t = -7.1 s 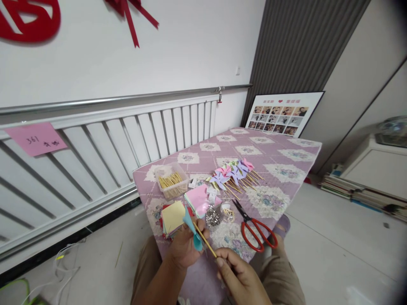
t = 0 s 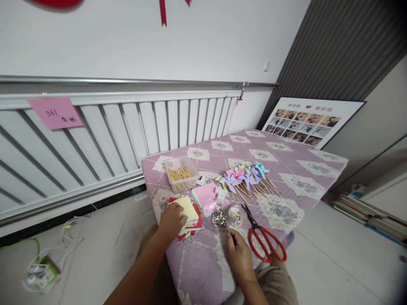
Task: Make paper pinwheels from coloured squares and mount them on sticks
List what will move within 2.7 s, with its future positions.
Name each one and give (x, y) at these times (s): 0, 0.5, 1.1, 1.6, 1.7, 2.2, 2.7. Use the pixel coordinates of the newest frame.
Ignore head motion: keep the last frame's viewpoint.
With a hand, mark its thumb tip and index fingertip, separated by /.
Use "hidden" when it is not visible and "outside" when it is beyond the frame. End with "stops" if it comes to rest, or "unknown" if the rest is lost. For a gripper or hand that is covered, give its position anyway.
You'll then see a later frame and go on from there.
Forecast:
pale yellow paper square: (185, 209) (184, 209) (185, 209) (182, 206) (183, 203) (175, 204) (216, 242)
left hand: (184, 215)/(185, 211) (185, 220)/(184, 211) (186, 220)/(184, 212) (182, 213)/(184, 215) (181, 213)/(184, 215) (174, 206)/(177, 202) (197, 244)/(209, 240)
right hand: (228, 234)/(225, 230) (228, 233)/(225, 230) (228, 234)/(225, 230) (228, 234)/(225, 230) (228, 234)/(225, 230) (231, 236)/(227, 233) (244, 240)/(223, 236)

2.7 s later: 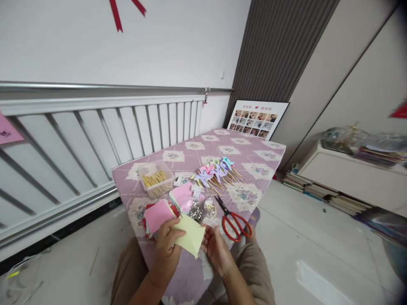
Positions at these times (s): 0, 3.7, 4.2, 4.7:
red-handled scissors: (230, 218) (214, 290) stops
right hand: (214, 225)/(198, 227) (217, 304)/(204, 283) (215, 299)/(207, 281) (214, 300)/(206, 282)

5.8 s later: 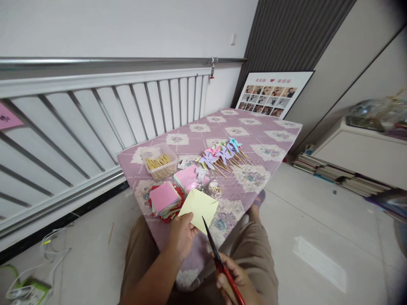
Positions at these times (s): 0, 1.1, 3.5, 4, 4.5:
pale yellow paper square: (200, 210) (218, 242) (200, 208) stops
red-handled scissors: (219, 263) (245, 243) hidden hidden (220, 266)
left hand: (196, 212)/(195, 211) (208, 231)/(208, 239) (200, 210)/(200, 204) stops
right hand: (218, 275)/(210, 256) (239, 237)/(231, 222) unknown

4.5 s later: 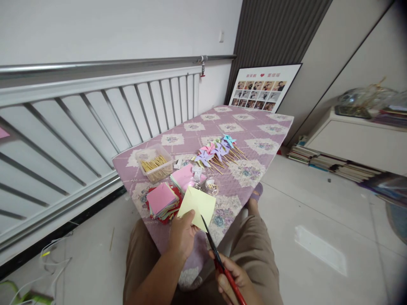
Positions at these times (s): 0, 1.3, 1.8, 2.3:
pale yellow paper square: (197, 208) (192, 205) (207, 235) (216, 227)
red-handled scissors: (219, 262) hidden (242, 238) (243, 236)
left hand: (196, 209)/(197, 205) (190, 205)/(191, 201) (202, 233)/(205, 229) (197, 226)/(210, 224)

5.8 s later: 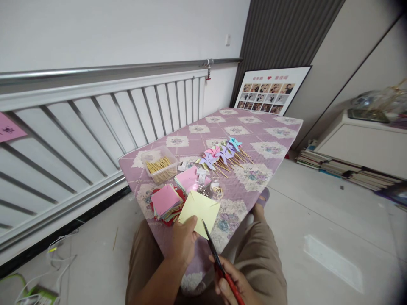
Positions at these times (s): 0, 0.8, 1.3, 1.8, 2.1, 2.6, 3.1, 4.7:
pale yellow paper square: (200, 213) (199, 213) (199, 213) (199, 213) (199, 213) (191, 209) (205, 244) (196, 205)
red-handled scissors: hidden (219, 265) (219, 265) (218, 264) (218, 264) (221, 263) (232, 242) hidden
left hand: (199, 215)/(196, 206) (198, 214)/(198, 208) (198, 215)/(197, 209) (198, 215)/(197, 209) (198, 215)/(197, 209) (190, 210)/(191, 205) (201, 236)/(205, 232) (195, 207)/(195, 208)

